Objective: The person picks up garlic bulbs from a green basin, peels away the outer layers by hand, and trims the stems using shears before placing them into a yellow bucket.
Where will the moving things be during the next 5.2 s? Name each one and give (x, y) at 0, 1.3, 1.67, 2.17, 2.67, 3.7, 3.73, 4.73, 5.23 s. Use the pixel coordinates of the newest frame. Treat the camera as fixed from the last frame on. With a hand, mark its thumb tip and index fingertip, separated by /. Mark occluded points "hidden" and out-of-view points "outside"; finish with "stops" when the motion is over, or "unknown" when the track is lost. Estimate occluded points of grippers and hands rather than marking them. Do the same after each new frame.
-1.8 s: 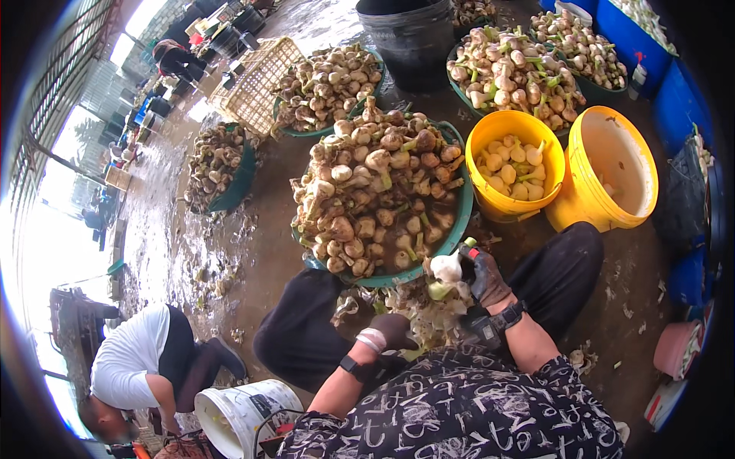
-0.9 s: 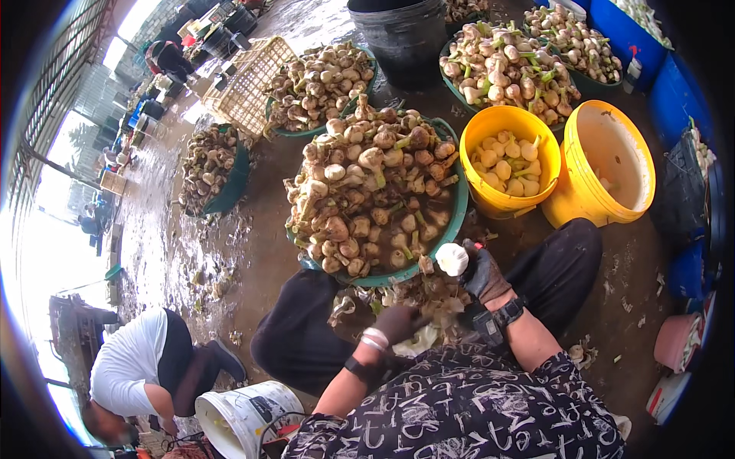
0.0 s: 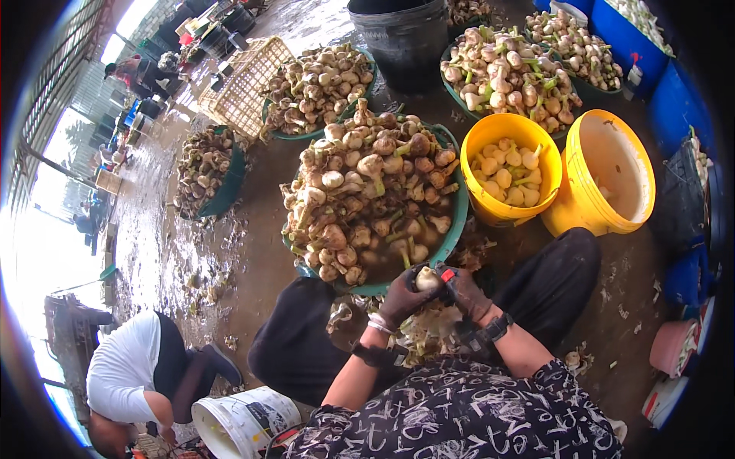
small cutting tool with red band: (446, 277) (455, 297) (453, 302) (443, 310) (467, 280) (456, 282) (456, 282) (463, 272) (458, 277)
garlic bulb: (427, 279) (437, 288) (440, 296) (430, 293) (443, 287) (443, 288) (443, 289) (444, 282) (443, 282)
left hand: (439, 284)/(429, 264) (418, 284)/(414, 278) (428, 295)/(426, 287) (418, 286)/(418, 284) (431, 295)/(423, 281) (436, 295)/(433, 283) (436, 296)/(432, 284) (447, 324)/(438, 316) (434, 294)/(433, 277)
right hand: (437, 266)/(433, 276) (442, 294)/(431, 274) (439, 305)/(429, 293) (436, 309)/(424, 279) (457, 275)/(437, 269) (448, 278)/(441, 274) (448, 279)/(441, 274) (449, 279)/(440, 273) (454, 265)/(433, 278)

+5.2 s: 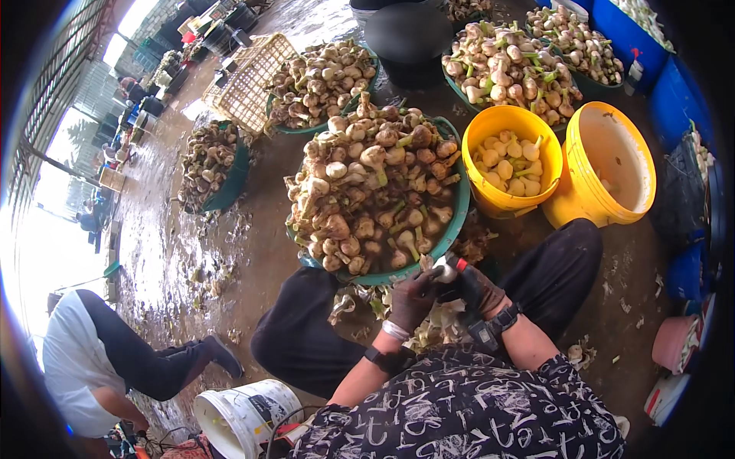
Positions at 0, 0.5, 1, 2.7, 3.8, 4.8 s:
small cutting tool with red band: (459, 265) (501, 221) (443, 265) (445, 280) (447, 282) (454, 262)
garlic bulb: (444, 271) (470, 224) hidden hidden hidden hidden
left hand: (436, 282)/(435, 265) (406, 262)/(390, 259) (441, 278)/(426, 261) (430, 283)/(425, 274) (409, 283)/(405, 268) (438, 277)/(426, 256)
right hand: (455, 253)/(435, 267) (498, 218)/(462, 228) (437, 256)/(445, 258) (434, 276)/(424, 273) (435, 279)/(422, 264) (449, 251)/(445, 261)

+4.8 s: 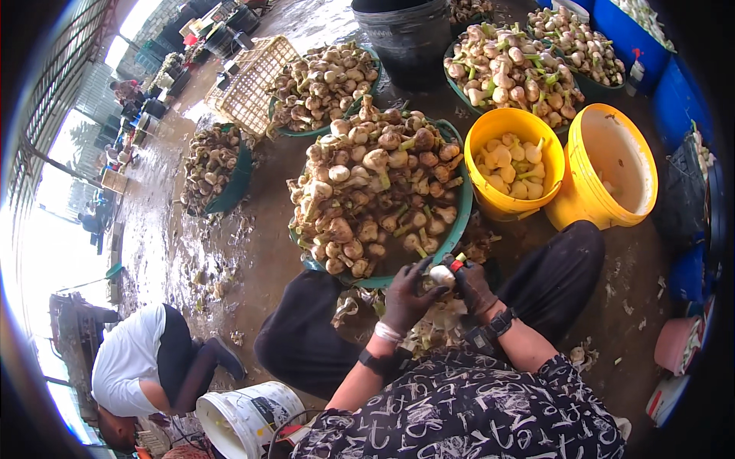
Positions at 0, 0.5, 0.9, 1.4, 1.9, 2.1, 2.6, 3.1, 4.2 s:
small cutting tool with red band: (456, 265) (450, 275) (454, 272) (453, 271) (448, 283) (452, 281) (472, 260) (462, 266) (453, 273)
garlic bulb: (442, 277) (434, 266) (437, 262) (438, 263) (436, 268) (435, 270) (450, 266) hidden hidden
left hand: (440, 280)/(428, 259) (431, 272)/(429, 269) (433, 273)/(430, 267) (426, 273)/(421, 263) (428, 277)/(421, 262) (428, 278)/(423, 263) (414, 268)/(396, 253) (424, 247)/(413, 244) (444, 284)/(433, 265)
right hand: (451, 254)/(447, 264) (445, 262)/(450, 262) (448, 260)/(454, 262) (447, 260)/(454, 264) (441, 275)/(452, 267) (443, 270)/(451, 269) (472, 246)/(456, 260) (453, 257)/(453, 249) (447, 267)/(443, 270)

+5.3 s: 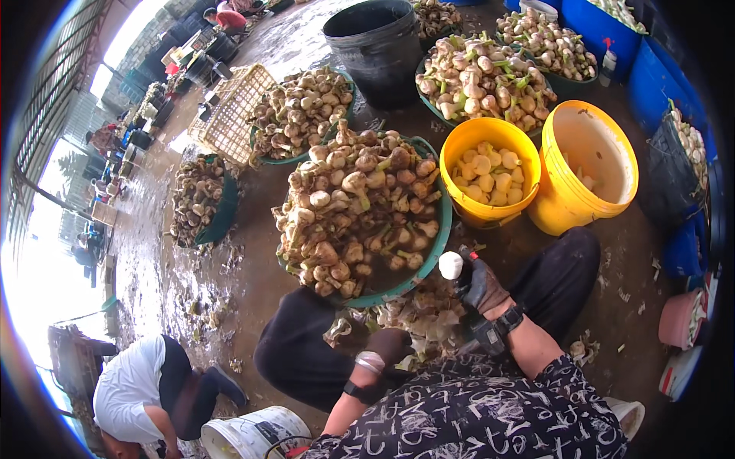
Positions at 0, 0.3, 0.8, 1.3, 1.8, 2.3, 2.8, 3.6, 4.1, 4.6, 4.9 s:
small cutting tool with red band: (472, 256) (492, 222) (497, 203) (500, 190) (540, 154) (443, 260) (442, 277) (446, 277) (440, 303) (466, 255) (444, 275)
garlic bulb: (450, 265) (470, 238) (493, 205) (515, 171) (534, 138) hidden hidden hidden hidden hidden hidden
garlic bulb: hidden hidden hidden hidden hidden (421, 267) (417, 291) (437, 291) (422, 296) (447, 263) (427, 289)
left hand: (417, 349)/(410, 338) (424, 311)/(412, 303) (424, 315)/(411, 307) (422, 293)/(410, 290) (389, 279)/(378, 271) (433, 273)/(416, 256) (426, 295)/(410, 284) (431, 297)/(417, 277) (418, 306)/(413, 289) (419, 348)/(419, 340) (418, 289)/(415, 280)
right hand: (465, 251)/(455, 247) (489, 214)/(479, 224) (501, 185)/(503, 176) (500, 188)/(507, 180) (537, 152)/(528, 124) (443, 252)/(441, 250) (428, 279)/(426, 280) (434, 293)/(430, 289) (438, 301)/(420, 285) (452, 256)/(442, 252) (439, 268)/(428, 276)

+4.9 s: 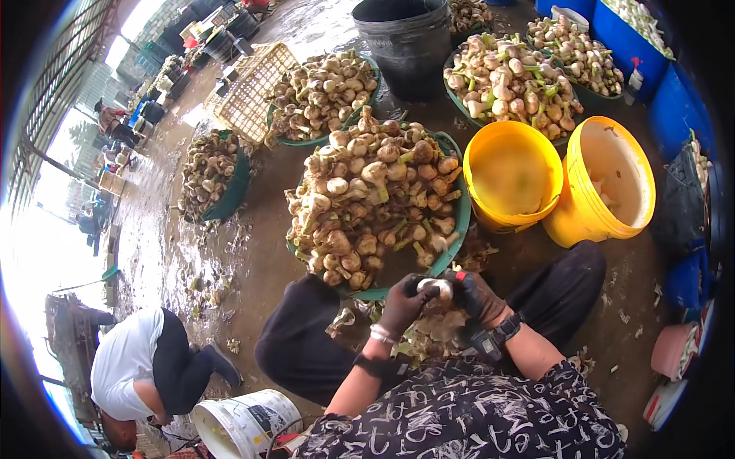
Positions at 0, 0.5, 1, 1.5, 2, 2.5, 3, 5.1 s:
small cutting tool with red band: (458, 277) (480, 260) (460, 266) (462, 280) (451, 293) (475, 270) (465, 286) (456, 286)
garlic bulb: (440, 289) (460, 271) hidden hidden hidden hidden hidden hidden
garlic bulb: hidden hidden (437, 264) (434, 286) (437, 295) (457, 277) (447, 295) (438, 291)
left hand: (432, 288)/(429, 278) (425, 291)/(411, 280) (447, 268)/(435, 254) (445, 293)/(437, 274) (436, 298)/(434, 286) (445, 338)/(448, 330) (440, 299)/(434, 292) (448, 303)/(435, 276)
right hand: (454, 268)/(442, 275) (478, 245)/(461, 253) (453, 257)/(459, 259) (453, 273)/(447, 279) (442, 292)/(443, 283) (462, 274)/(451, 269) (454, 279)/(439, 279) (447, 278)/(444, 285)

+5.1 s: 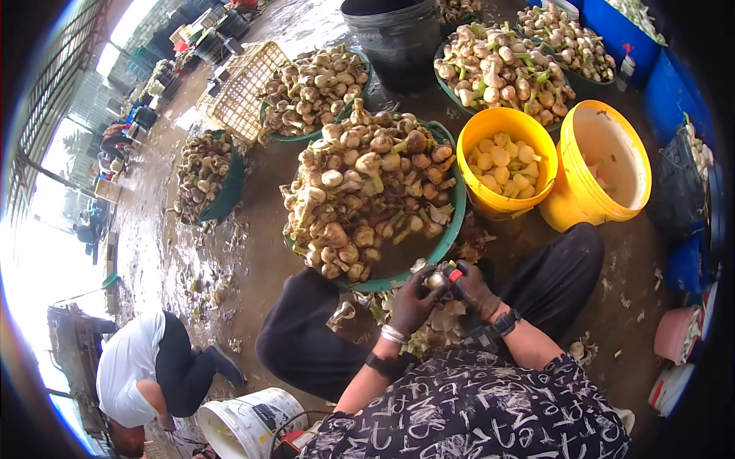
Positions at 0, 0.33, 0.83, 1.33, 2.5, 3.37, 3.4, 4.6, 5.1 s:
small cutting tool with red band: (455, 274) (455, 279) (454, 275) (451, 285) (455, 277) (474, 252) (476, 249) (460, 268) (466, 260)
garlic bulb: (436, 280) (442, 289) (438, 284) (429, 295) (440, 283) (454, 261) (456, 261) (455, 286) (452, 280)
left hand: (447, 291)/(433, 264) (436, 291)/(433, 277) (441, 294)/(425, 265) (425, 282)/(436, 278) (439, 286)/(436, 272) (441, 318)/(437, 310) (441, 327)/(437, 318) (448, 296)/(445, 281) (442, 304)/(434, 288)
right hand: (446, 266)/(442, 273) (447, 269)/(445, 272) (447, 266)/(445, 267) (441, 278)/(435, 280) (446, 270)/(441, 264) (463, 256)/(452, 257) (468, 253)/(457, 253) (452, 275)/(446, 278) (455, 268)/(451, 267)

